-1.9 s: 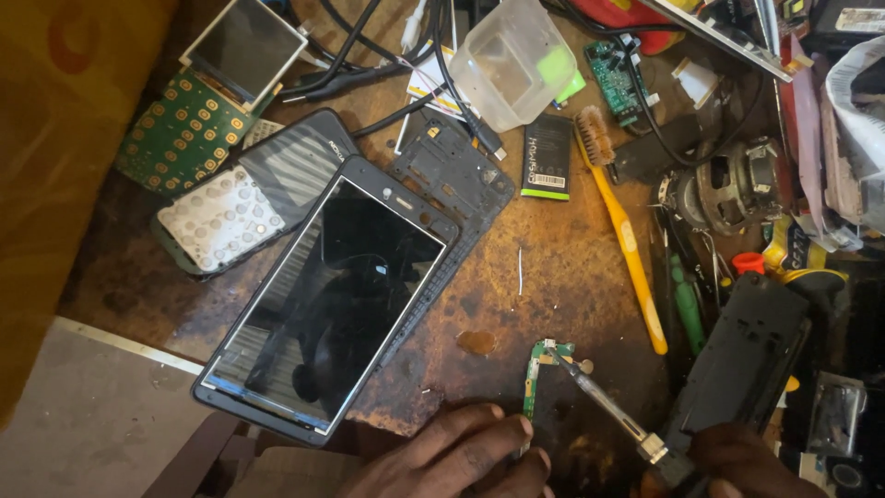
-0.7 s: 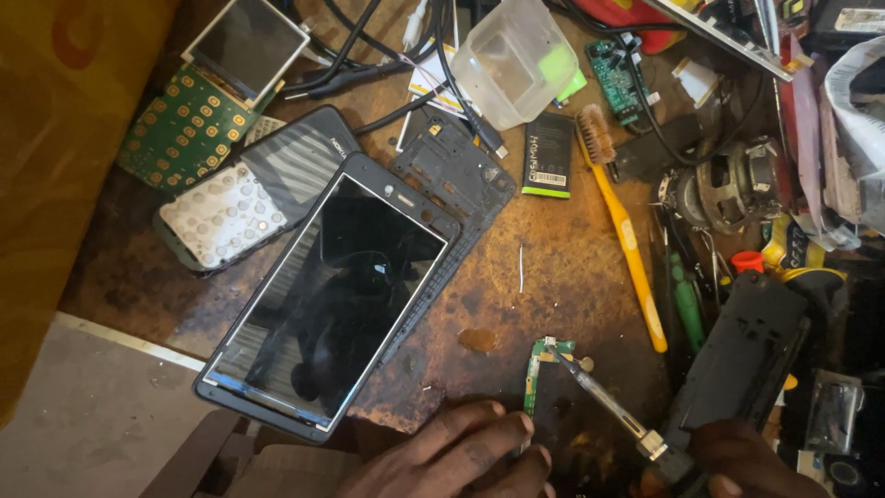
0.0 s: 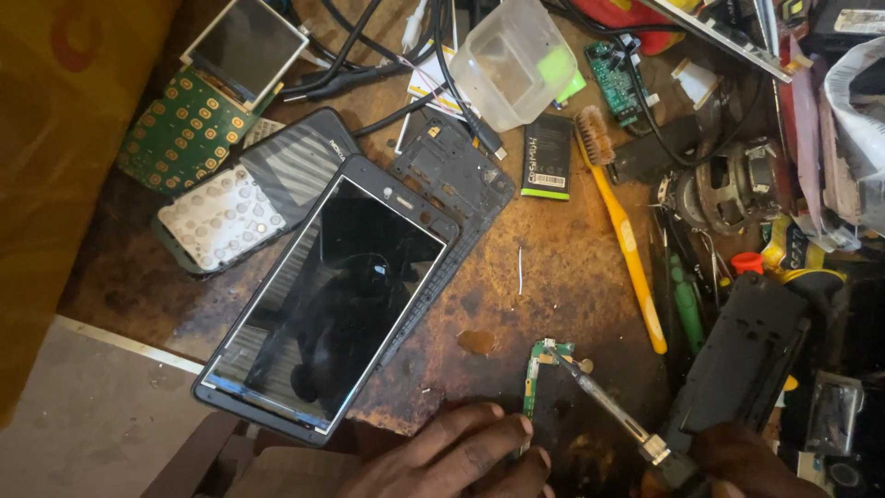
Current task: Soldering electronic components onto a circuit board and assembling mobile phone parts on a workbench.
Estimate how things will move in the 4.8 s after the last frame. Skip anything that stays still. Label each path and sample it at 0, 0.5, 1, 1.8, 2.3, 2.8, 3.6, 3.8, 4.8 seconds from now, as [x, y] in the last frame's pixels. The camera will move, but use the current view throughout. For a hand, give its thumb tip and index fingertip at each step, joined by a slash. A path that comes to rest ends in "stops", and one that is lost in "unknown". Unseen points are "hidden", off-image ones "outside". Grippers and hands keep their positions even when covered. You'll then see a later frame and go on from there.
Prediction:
soldering iron: [653, 448] [655, 447] [656, 449] [652, 444] [658, 447] [655, 447] [660, 450] [661, 450] outside
green L-shaped circuit board: [528, 401] [530, 400] [528, 400] [528, 400] [531, 401] [530, 401] [532, 403] [531, 402] outside
left hand: [546, 490]/[541, 458] [545, 497]/[545, 454] outside/[543, 455] [546, 487]/[541, 458] [547, 487]/[543, 458] [545, 491]/[544, 456] [548, 494]/[545, 456] [547, 492]/[548, 454] outside
right hand: [728, 490]/[691, 458] [727, 484]/[693, 456] [731, 482]/[697, 462] [719, 479]/[691, 462] [721, 482]/[696, 464] [730, 487]/[694, 462] [730, 496]/[701, 459] [742, 487]/[706, 462] outside

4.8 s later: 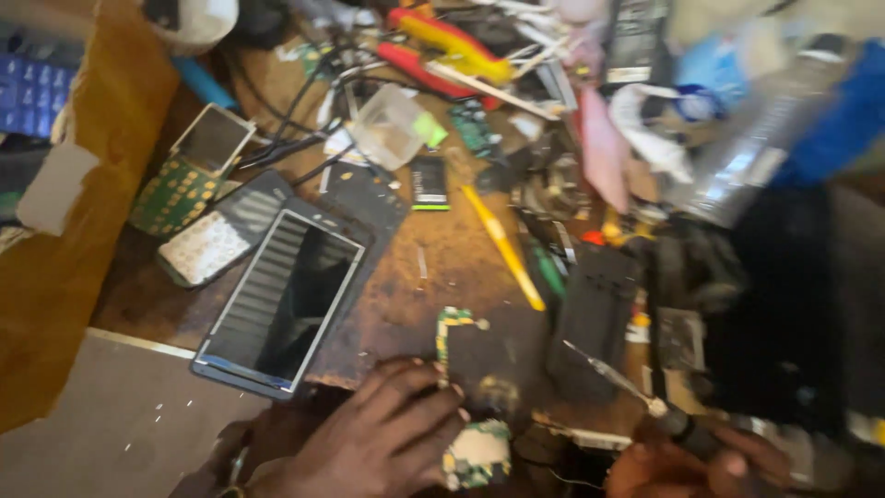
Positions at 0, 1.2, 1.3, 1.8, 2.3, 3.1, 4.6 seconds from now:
soldering iron: [658, 408] hidden hidden outside outside hidden hidden
green L-shaped circuit board: [470, 443] [463, 429] [465, 431] [468, 434] [468, 434] [473, 443] outside
left hand: [461, 474]/[461, 419] [434, 457]/[457, 401] [436, 459]/[459, 404] [437, 457]/[461, 406] [438, 457]/[463, 405] [449, 475]/[464, 417] outside/[473, 468]
right hand: [739, 446]/[655, 439] outside outside outside outside outside outside/[468, 447]

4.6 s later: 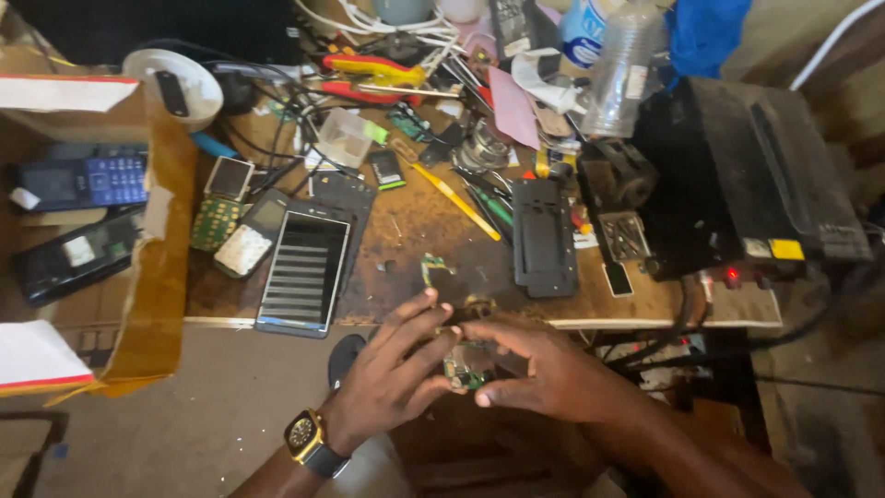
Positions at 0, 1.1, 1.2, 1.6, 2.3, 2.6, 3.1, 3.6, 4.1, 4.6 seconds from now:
green L-shaped circuit board: [465, 364] [471, 373] [465, 384] [470, 380] [501, 333] [510, 316] [525, 303] [431, 320] [373, 307] [371, 310]
black smartphone body with white-edged screen: [304, 270] [304, 270] [304, 270] [304, 270] [309, 245] [307, 249] [375, 302] [388, 363] [363, 350] [365, 350]
left hand: [453, 385]/[456, 333] [456, 365]/[460, 381] [451, 376]/[455, 391] [451, 354]/[437, 364] [343, 280]/[312, 274] [339, 276]/[309, 265] [358, 306]/[363, 294] [345, 365]/[413, 335] [310, 349]/[366, 323] [314, 349]/[364, 322]
right hand: [476, 397]/[456, 330] [488, 353]/[475, 334] [490, 365]/[476, 345] [513, 370]/[500, 369] [545, 341]/[534, 332] [559, 330]/[546, 322] [571, 323]/[561, 312] [468, 349]/[464, 354] [408, 337]/[408, 339] [392, 345]/[416, 300]

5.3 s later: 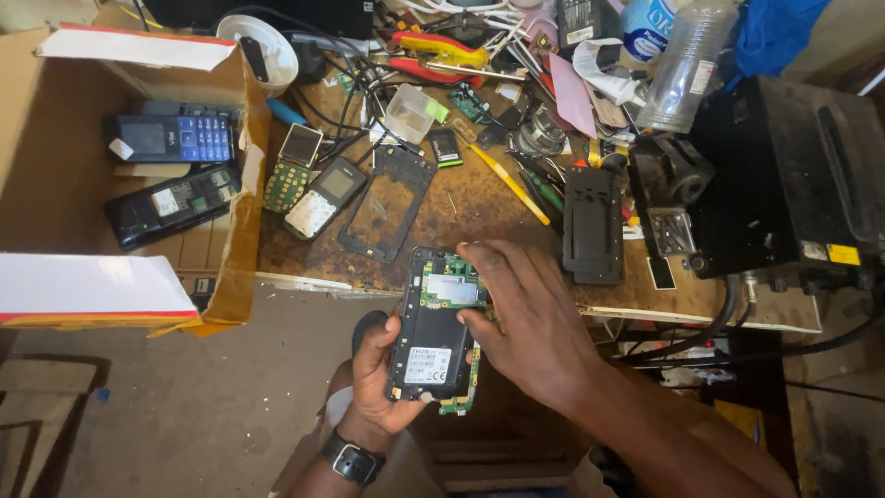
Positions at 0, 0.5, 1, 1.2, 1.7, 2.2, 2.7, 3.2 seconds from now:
green L-shaped circuit board: [454, 289] [456, 287] [455, 287] [456, 285] [490, 248] [487, 217] stops
black smartphone body with white-edged screen: [431, 326] [434, 325] [435, 326] [435, 325] [421, 313] [402, 297] [397, 220] [395, 217]
left hand: [396, 319]/[434, 295] [399, 319]/[434, 298] [402, 319]/[435, 300] [401, 319]/[433, 301] [387, 311]/[412, 302] [398, 300]/[398, 289] [420, 247]/[401, 230] [422, 247]/[397, 236]
right hand: [466, 316]/[463, 252] [466, 308]/[465, 258] [470, 308]/[467, 258] [469, 306]/[469, 256] [501, 274]/[504, 218] [496, 229]/[498, 189] [495, 230]/[496, 193] [516, 217]/[525, 184]

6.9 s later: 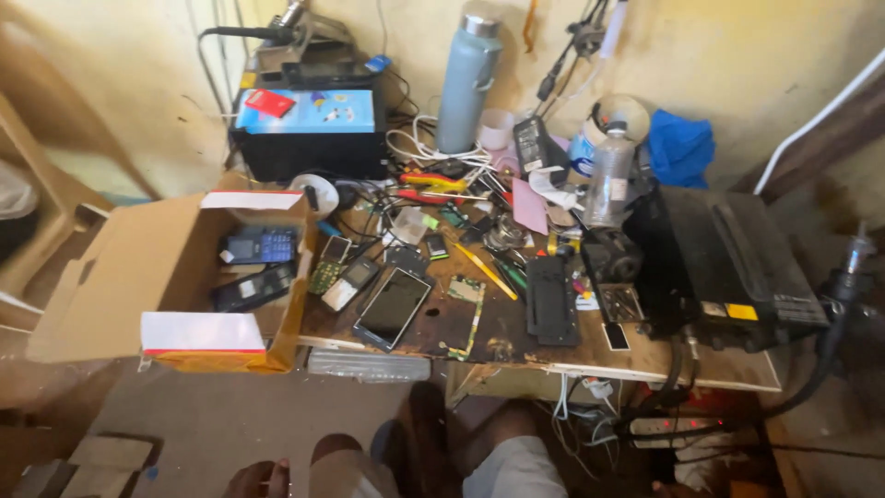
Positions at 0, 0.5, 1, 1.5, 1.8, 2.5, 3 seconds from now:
cracked black phone screen: hidden hidden hidden hidden [457, 177] [423, 483] outside

